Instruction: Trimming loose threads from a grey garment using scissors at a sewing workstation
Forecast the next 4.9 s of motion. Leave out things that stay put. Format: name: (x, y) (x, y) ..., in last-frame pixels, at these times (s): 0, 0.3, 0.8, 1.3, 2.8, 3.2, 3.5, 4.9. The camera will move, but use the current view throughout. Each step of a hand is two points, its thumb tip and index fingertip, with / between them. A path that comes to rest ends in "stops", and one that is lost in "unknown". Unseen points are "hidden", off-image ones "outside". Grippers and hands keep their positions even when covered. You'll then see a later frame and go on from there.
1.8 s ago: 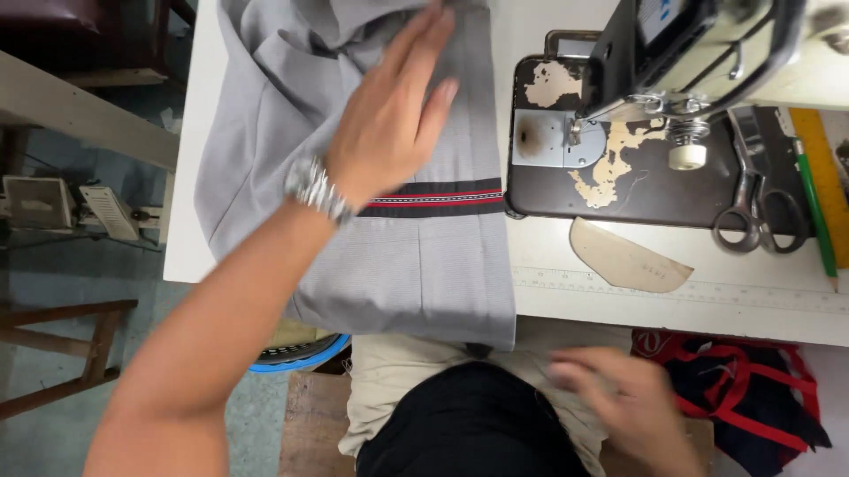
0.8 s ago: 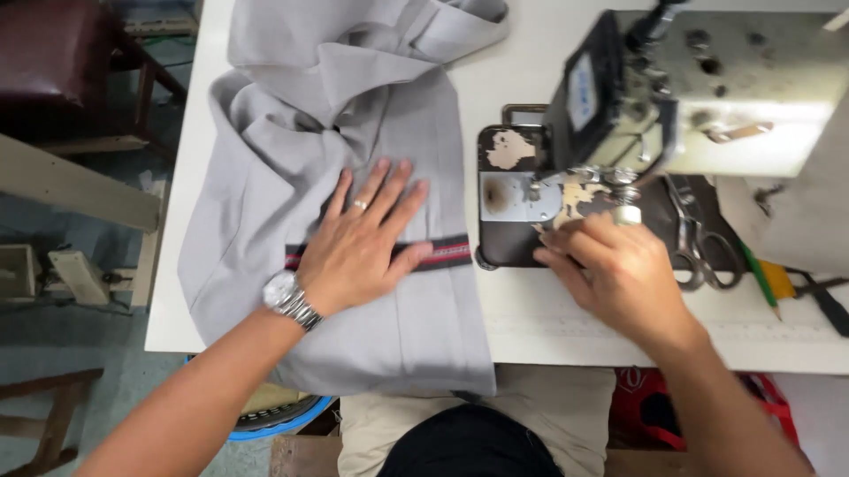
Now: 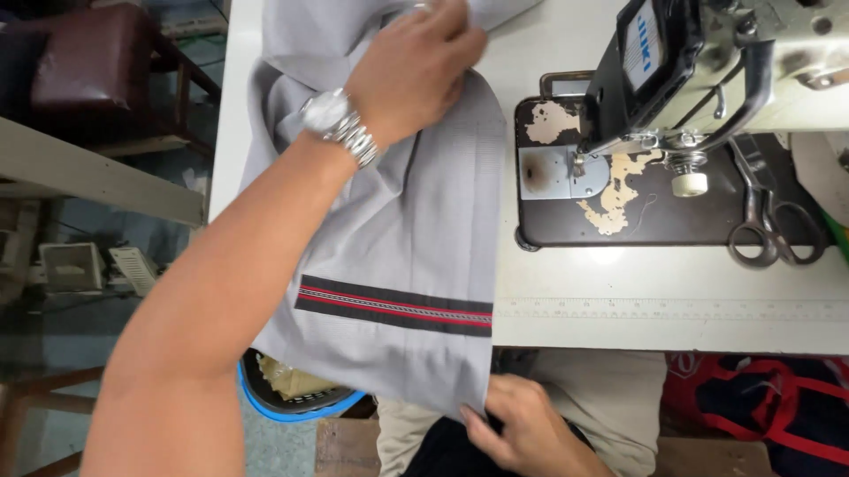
grey garment with red and black stripe: (385, 219) (348, 214) (383, 243) (403, 212) (400, 238) (397, 233) (398, 217) (386, 229)
left hand: (448, 68)/(457, 55) (328, 119)/(311, 111) (471, 129)/(494, 111) (521, 257)/(529, 235) (493, 294)/(468, 264) (500, 275)/(489, 233) (497, 268)/(495, 271) (483, 271)/(473, 280)
right hand: (463, 411)/(489, 418) (437, 446)/(472, 450) (454, 454)/(479, 452) (491, 414)/(537, 416) (513, 292)/(502, 278) (533, 278)/(535, 268) (500, 242)/(498, 250) (492, 274)/(507, 281)

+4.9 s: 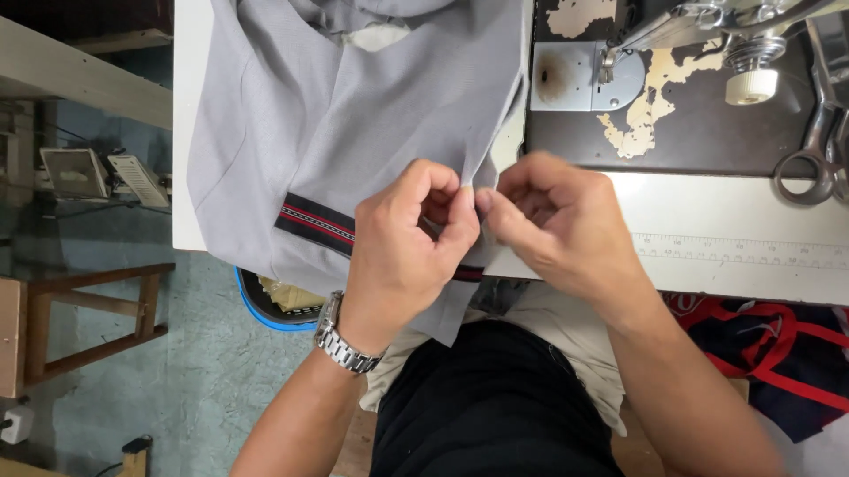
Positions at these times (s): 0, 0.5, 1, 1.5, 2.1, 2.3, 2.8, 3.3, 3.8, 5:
grey garment with red and black stripe: (356, 139) (360, 146) (363, 145) (367, 146) (375, 78) (357, 99) (361, 98) (365, 105) (362, 107) (369, 117)
left hand: (467, 197)/(454, 205) (465, 215)/(447, 234) (450, 219)/(427, 243) (450, 222)/(440, 238) (464, 201)/(423, 182) (451, 180)/(444, 181) (422, 163)/(415, 173) (433, 193)/(430, 184) (411, 178)/(410, 182) (416, 215)/(385, 155)
right hand: (479, 201)/(496, 209) (475, 206)/(479, 236) (475, 224)/(471, 240) (478, 230)/(493, 252) (463, 184)/(459, 209) (459, 181)/(457, 206) (453, 185)/(461, 203) (440, 185)/(439, 207) (441, 187)/(485, 215) (427, 195)/(435, 228)

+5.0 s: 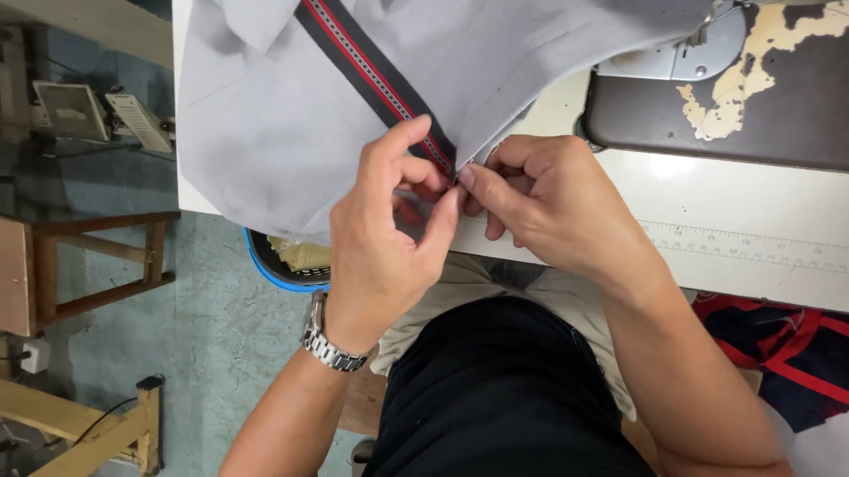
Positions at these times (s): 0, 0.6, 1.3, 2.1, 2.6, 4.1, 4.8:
grey garment with red and black stripe: (405, 73) (408, 72) (385, 69) (383, 75) (377, 86) (392, 103) (396, 106)
left hand: (451, 193)/(423, 122) (447, 178)/(416, 95) (431, 155)/(390, 84) (459, 208)/(398, 133) (418, 199)/(383, 128) (454, 215)/(427, 146) (460, 218)/(432, 142)
right hand: (463, 169)/(468, 207) (487, 169)/(522, 207) (480, 175)/(510, 195) (479, 195)/(476, 220) (468, 185)/(502, 217) (481, 218)/(502, 243) (501, 229)/(491, 222)

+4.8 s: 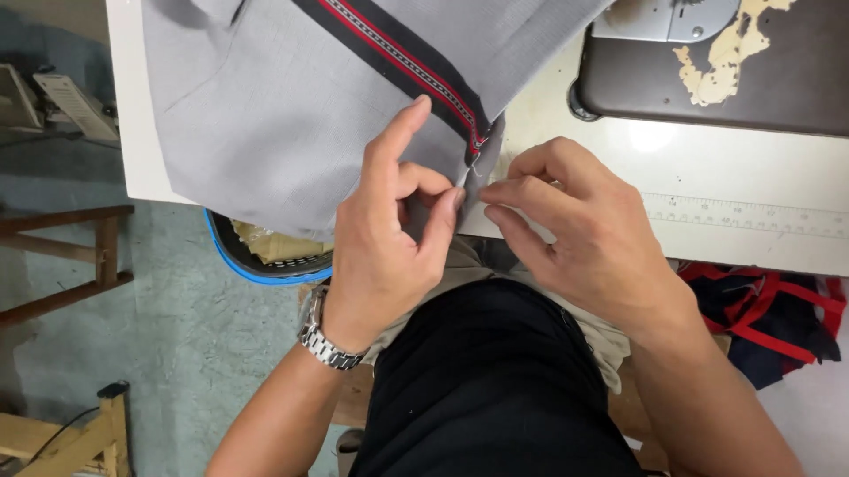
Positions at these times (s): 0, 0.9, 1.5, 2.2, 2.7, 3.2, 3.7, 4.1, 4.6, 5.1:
grey garment with red and black stripe: (378, 66) (367, 88) (349, 103) (427, 39) (392, 35) (384, 29) (394, 72) (390, 91) (377, 102) (369, 89)
left hand: (451, 193)/(421, 106) (442, 200)/(444, 138) (428, 198)/(455, 164) (538, 95)/(573, 42) outside outside (504, 236)/(504, 189) (452, 241)/(447, 176) (489, 246)/(514, 182) (510, 173)/(531, 81)
right hand: (496, 203)/(486, 195) (496, 227)/(493, 221) (747, 309)/(744, 315) (650, 378)/(656, 367) (437, 311)/(447, 318) (419, 317)/(443, 330) (424, 315)/(457, 333) (461, 255)/(462, 285) (464, 274)/(452, 297) (451, 295)/(449, 321)

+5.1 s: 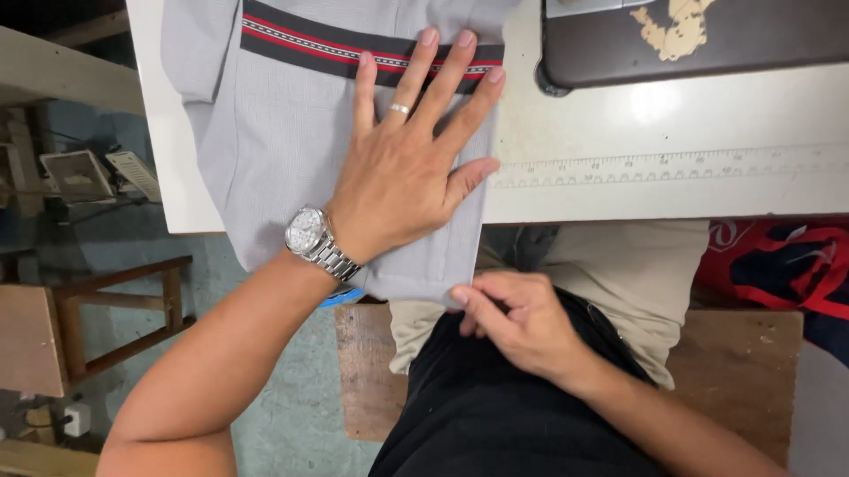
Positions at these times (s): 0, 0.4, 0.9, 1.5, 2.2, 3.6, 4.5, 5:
grey garment with red and black stripe: (352, 99) (346, 67) (329, 20) (307, 16) (366, 64) (345, 39) (327, 23) (322, 25)
left hand: (498, 157)/(500, 64) (418, 128)/(384, 34) (387, 228)/(371, 196) (303, 185)/(304, 171) (359, 300)/(393, 221) outside outside (487, 5)/outside
right hand: (460, 284)/(463, 311) (538, 307)/(533, 301) (475, 125)/(467, 95) (498, 110)/(507, 105) (451, 208)/(450, 213) (449, 295)/(451, 278) (602, 40)/(605, 86) (531, 85)/(526, 66)

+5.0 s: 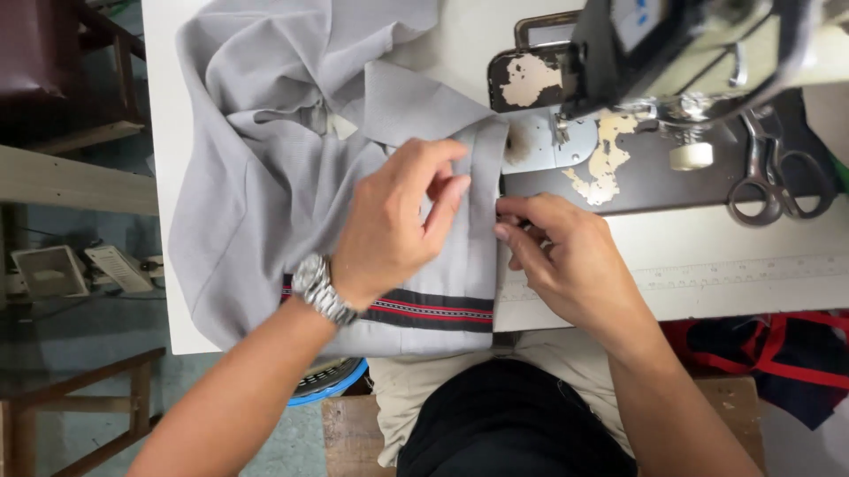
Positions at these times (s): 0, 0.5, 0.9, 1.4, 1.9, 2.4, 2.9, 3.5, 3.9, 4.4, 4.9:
grey garment with red and black stripe: (332, 192) (336, 204) (328, 199) (323, 201) (322, 213) (318, 221) (318, 221) (317, 216) (315, 219) (321, 223) (345, 203)
left hand: (460, 180)/(459, 153) (487, 218)/(472, 151) (465, 228)/(440, 175) (463, 228)/(439, 179) (453, 233)/(433, 182) (449, 235)/(430, 182) (451, 238)/(429, 180) (446, 240)/(419, 181) (445, 240)/(418, 179) (445, 244)/(445, 188) (482, 154)/(490, 149)
right hand: (497, 227)/(492, 210) (515, 216)/(490, 211) (553, 199)/(556, 221) (533, 232)/(538, 238) (503, 335)/(514, 284) (485, 322)/(506, 270) (481, 322)/(508, 265) (496, 239)/(497, 243) (482, 225)/(486, 223) (583, 200)/(590, 211) (530, 229)/(532, 207)

